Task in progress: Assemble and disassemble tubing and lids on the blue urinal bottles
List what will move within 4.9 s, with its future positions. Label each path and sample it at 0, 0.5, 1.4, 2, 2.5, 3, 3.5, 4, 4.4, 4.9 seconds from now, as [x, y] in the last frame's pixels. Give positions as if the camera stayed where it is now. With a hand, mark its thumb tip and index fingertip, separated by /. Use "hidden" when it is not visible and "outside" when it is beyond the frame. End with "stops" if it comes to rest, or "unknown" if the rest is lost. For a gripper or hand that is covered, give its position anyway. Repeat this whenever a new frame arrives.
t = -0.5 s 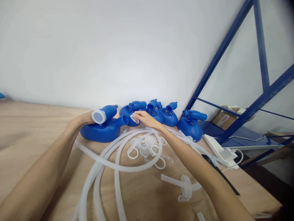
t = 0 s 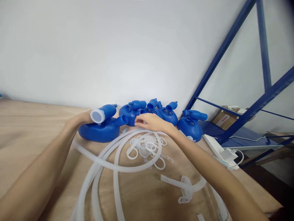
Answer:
blue urinal bottle: [99, 131] [100, 131] [101, 131] [106, 132] stops
blue funnel adapter: [107, 112] [106, 113] [113, 111] [114, 111] [113, 110] [113, 111] [112, 110] stops
translucent lid with ring: [97, 116] [97, 116] [117, 118] [121, 116] [121, 115] [122, 118] [123, 118] [121, 116] [120, 114] [120, 113]
long translucent tube: [110, 166] [109, 166] [106, 166] [104, 164] [100, 163] [98, 162] stops
right hand: [135, 124]/[135, 125] [93, 124]/[97, 106] [114, 124]/[111, 107] [116, 122]/[123, 111] [117, 107]/[123, 108] [122, 110]/[116, 115] [126, 113]/[121, 118] [113, 123]/[116, 123] [110, 121]/[116, 123] [113, 121]/[116, 126]

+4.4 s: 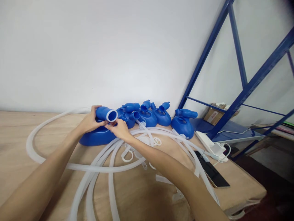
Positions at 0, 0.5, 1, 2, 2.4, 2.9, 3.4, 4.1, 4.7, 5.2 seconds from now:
blue funnel adapter: [104, 114] [103, 113] [104, 113] [105, 115] [110, 115] [115, 112] [119, 111] [127, 110] [130, 114] [164, 134]
translucent lid with ring: [112, 118] [112, 116] [112, 116] [144, 141] [144, 146] stops
long translucent tube: [91, 168] [90, 168] [91, 167] [91, 168] [90, 168] [79, 180] [79, 183] [78, 183] [82, 180] [80, 184]
left hand: [109, 121]/[101, 106] [109, 120]/[100, 107] [109, 119]/[100, 107] [110, 122]/[100, 107] [114, 123]/[104, 107] [102, 105]/[95, 105] [106, 104]/[99, 110] [115, 112]/[112, 101] [115, 115]/[108, 120] [106, 114]/[101, 115]
right hand: [104, 125]/[110, 127] [106, 125]/[109, 129] [105, 118]/[109, 119] [145, 148]/[143, 144] [107, 122]/[115, 106] [112, 116]/[116, 106] [118, 116]/[119, 103] [128, 117]/[125, 103] [133, 123]/[129, 109] [164, 135]/[162, 127]

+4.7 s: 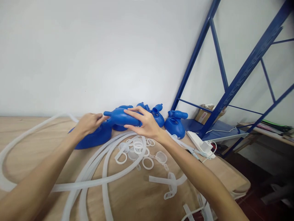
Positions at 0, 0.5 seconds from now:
blue funnel adapter: [123, 117] [157, 136]
left hand: [108, 118]/[101, 124] [100, 117]/[95, 119]
right hand: [126, 125]/[122, 112] [157, 136]/[155, 128]

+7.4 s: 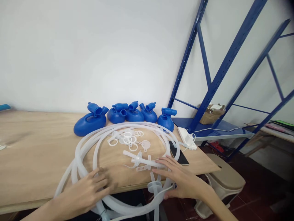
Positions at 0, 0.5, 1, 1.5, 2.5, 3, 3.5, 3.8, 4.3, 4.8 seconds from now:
blue urinal bottle: [90, 125] [90, 125] [90, 125] [92, 125] [94, 118] [97, 120] [98, 123] [99, 125] [98, 125] [89, 130]
blue funnel adapter: [95, 109] [95, 109] [95, 109] [94, 108] [98, 98] [103, 102] [109, 105] [112, 107] [112, 112] [101, 112]
long translucent tube: [79, 153] [81, 151] [82, 148] [85, 141] stops
bundle of translucent tubes: [90, 161] [90, 159] [90, 154] [90, 143] stops
white plastic ring: hidden hidden hidden hidden [122, 102] [124, 107] [129, 109] [127, 112] [126, 116] [115, 115]
left hand: [100, 191]/[119, 185] [84, 211]/[107, 175] [75, 204]/[98, 171] [98, 112]/[87, 111] [95, 106]/[95, 105] [96, 109]/[99, 109] unknown
right hand: [166, 200]/[151, 170] [164, 192]/[151, 166] [177, 204]/[151, 160] [131, 138]/[129, 137] [119, 106]/[120, 98] [114, 112]/[116, 102] [122, 111]/[122, 103] [119, 113]/[120, 105] [115, 118]/[119, 110] [114, 124]/[114, 117]

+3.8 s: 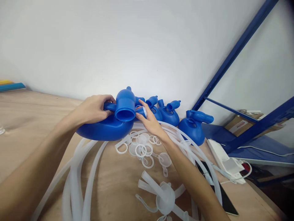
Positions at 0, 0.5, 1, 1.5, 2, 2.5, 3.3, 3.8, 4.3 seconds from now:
blue urinal bottle: [105, 128] [102, 130] [92, 131] [95, 133] [102, 129] [102, 130] [103, 126] [101, 123] [92, 120]
blue funnel adapter: [125, 104] [125, 113] [110, 108] [116, 114] [115, 108] [121, 117] [118, 101] [109, 97] [133, 114]
white plastic ring: [145, 112] [142, 117] [128, 112] [131, 118] [133, 114] [133, 114] [135, 131] [135, 128] [148, 117]
left hand: [111, 111]/[115, 106] [107, 117]/[111, 112] [103, 119]/[106, 98] [114, 128]/[121, 102] [116, 120]/[119, 98] [117, 132]/[125, 103] [120, 107]/[117, 94] [110, 99]/[112, 103] [139, 121]/[130, 106]
right hand: [135, 113]/[136, 101] [128, 118]/[133, 107] [125, 126]/[126, 115] [125, 122]/[127, 123] [128, 120]/[129, 120] [129, 119]/[131, 115] [135, 132]/[131, 131] [135, 125]/[135, 125] [146, 110]/[140, 101]

